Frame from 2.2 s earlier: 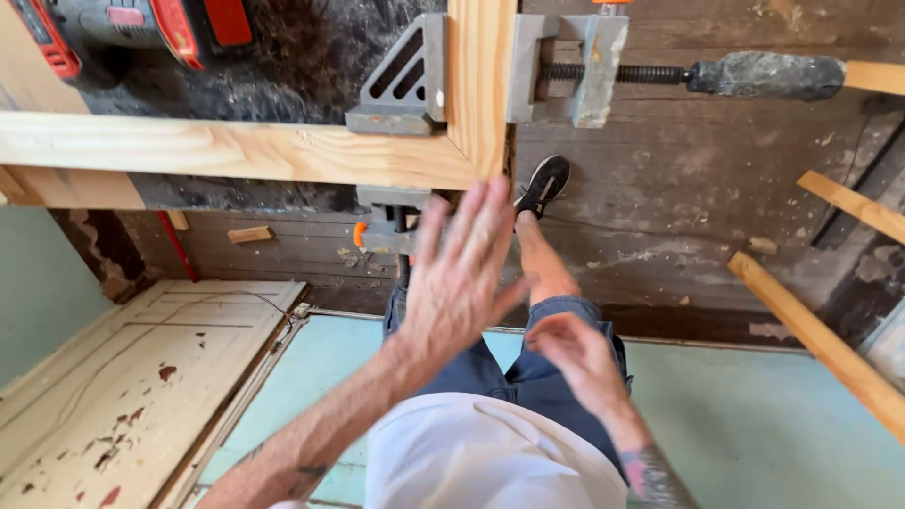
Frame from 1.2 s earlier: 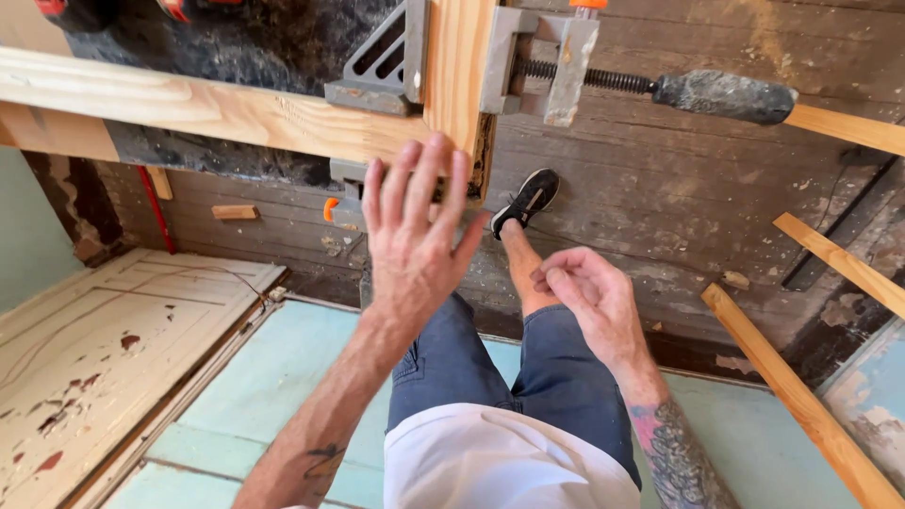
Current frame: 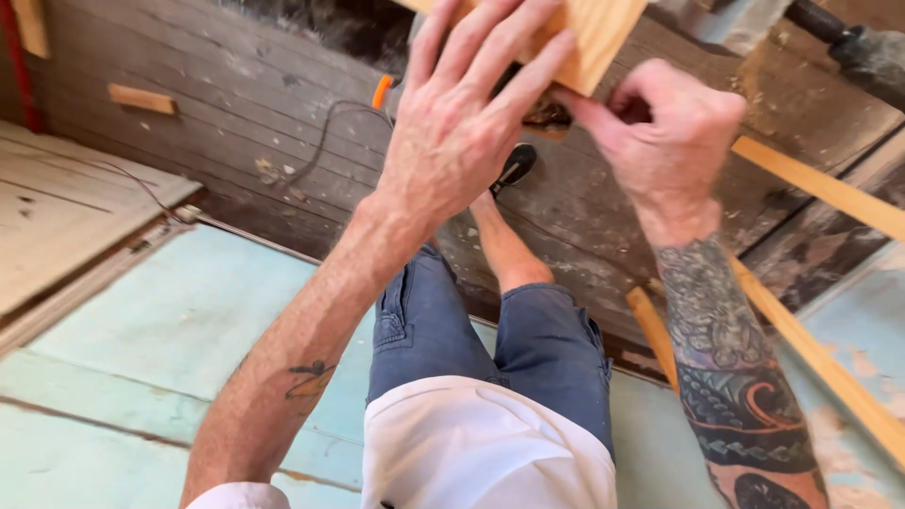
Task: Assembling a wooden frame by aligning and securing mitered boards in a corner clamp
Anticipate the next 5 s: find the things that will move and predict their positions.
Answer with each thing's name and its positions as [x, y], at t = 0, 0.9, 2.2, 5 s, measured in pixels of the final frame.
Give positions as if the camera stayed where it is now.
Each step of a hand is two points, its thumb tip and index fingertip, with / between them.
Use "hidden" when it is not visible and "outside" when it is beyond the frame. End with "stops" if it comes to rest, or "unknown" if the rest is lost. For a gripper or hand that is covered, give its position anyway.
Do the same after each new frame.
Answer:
black clamp screw handle: [874, 64] [874, 64] [855, 78] [794, 130]
right hand: [551, 86]/[614, 115] [644, 177]/[609, 228] [792, 112]/[874, 105] unknown

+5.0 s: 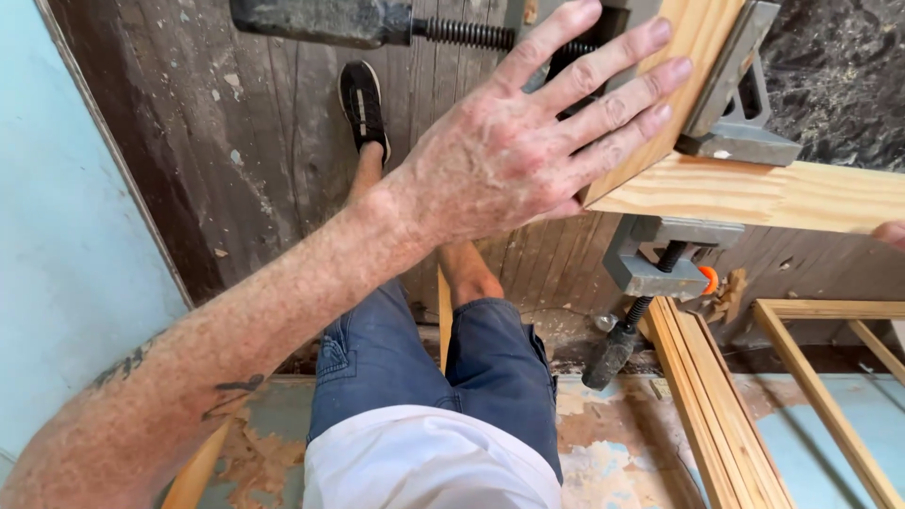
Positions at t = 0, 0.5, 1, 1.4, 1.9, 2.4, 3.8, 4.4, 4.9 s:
mitered pine board: hidden [802, 200] [807, 201] [800, 198] [798, 199] [793, 202] [788, 194] stops
left hand: [625, 147]/[673, 100] [606, 174]/[668, 110] [577, 216]/[650, 11] [570, 219]/outside [568, 217]/outside [567, 215]/outside [559, 222]/[664, 12] stops

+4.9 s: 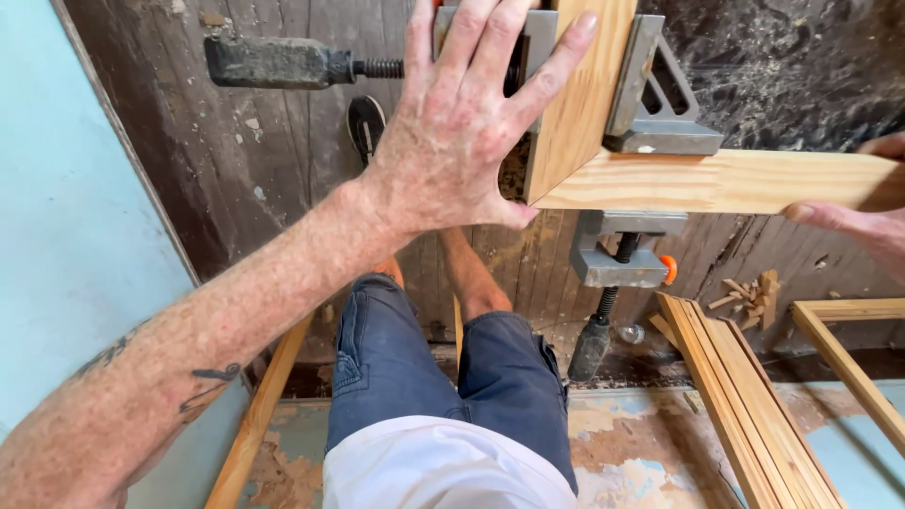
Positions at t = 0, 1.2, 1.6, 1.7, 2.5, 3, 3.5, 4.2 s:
mitered pine board: [764, 182] hidden [816, 158] [798, 168] [763, 179] [765, 183] [773, 185] [768, 179]
left hand: [528, 217]/[585, 26] [477, 226]/[449, 233] [533, 206]/[510, 168] [555, 200]/[543, 157] [630, 363]/[595, 368] [622, 329]/[612, 361] [642, 351]/[605, 372] [619, 369]/[590, 321]

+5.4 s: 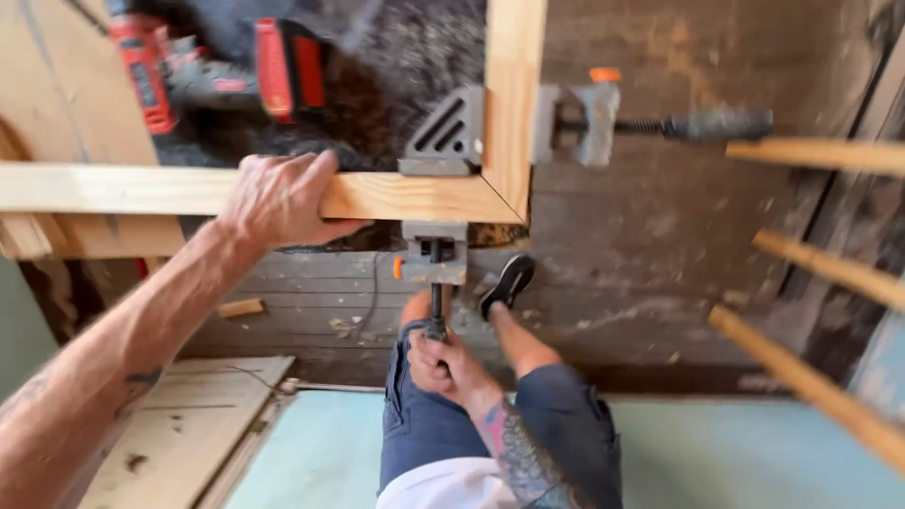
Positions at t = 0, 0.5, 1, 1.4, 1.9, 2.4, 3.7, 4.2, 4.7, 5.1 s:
mitered pine board: [198, 191] [199, 183] [202, 188] [219, 186] [215, 180] [222, 182] [231, 176] [247, 184] [244, 207] [227, 194]
right hand: [417, 336]/[431, 362] [415, 320]/[426, 363] [419, 314]/[425, 342] [442, 324]/[422, 336] [437, 325]/[421, 347] [544, 235]/[539, 220] [539, 225]/[527, 212] [542, 234]/[528, 222] [499, 245]/[574, 241] [480, 326]/[516, 310]

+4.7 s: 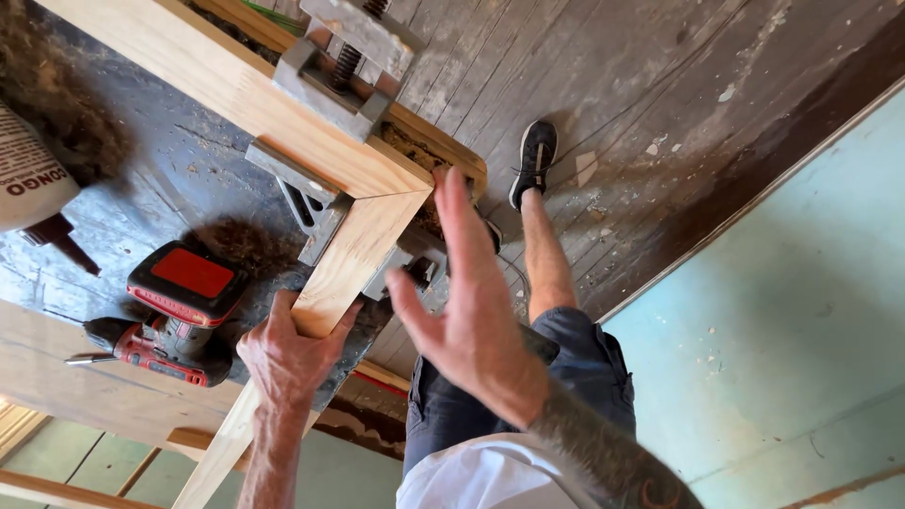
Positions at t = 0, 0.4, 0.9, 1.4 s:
black clamp screw handle: [537, 344] [537, 344] [514, 328] [500, 339]
right hand: [400, 268]/[457, 183] [488, 327]/[507, 278] [472, 334]/[486, 328] [461, 346]/[475, 321]

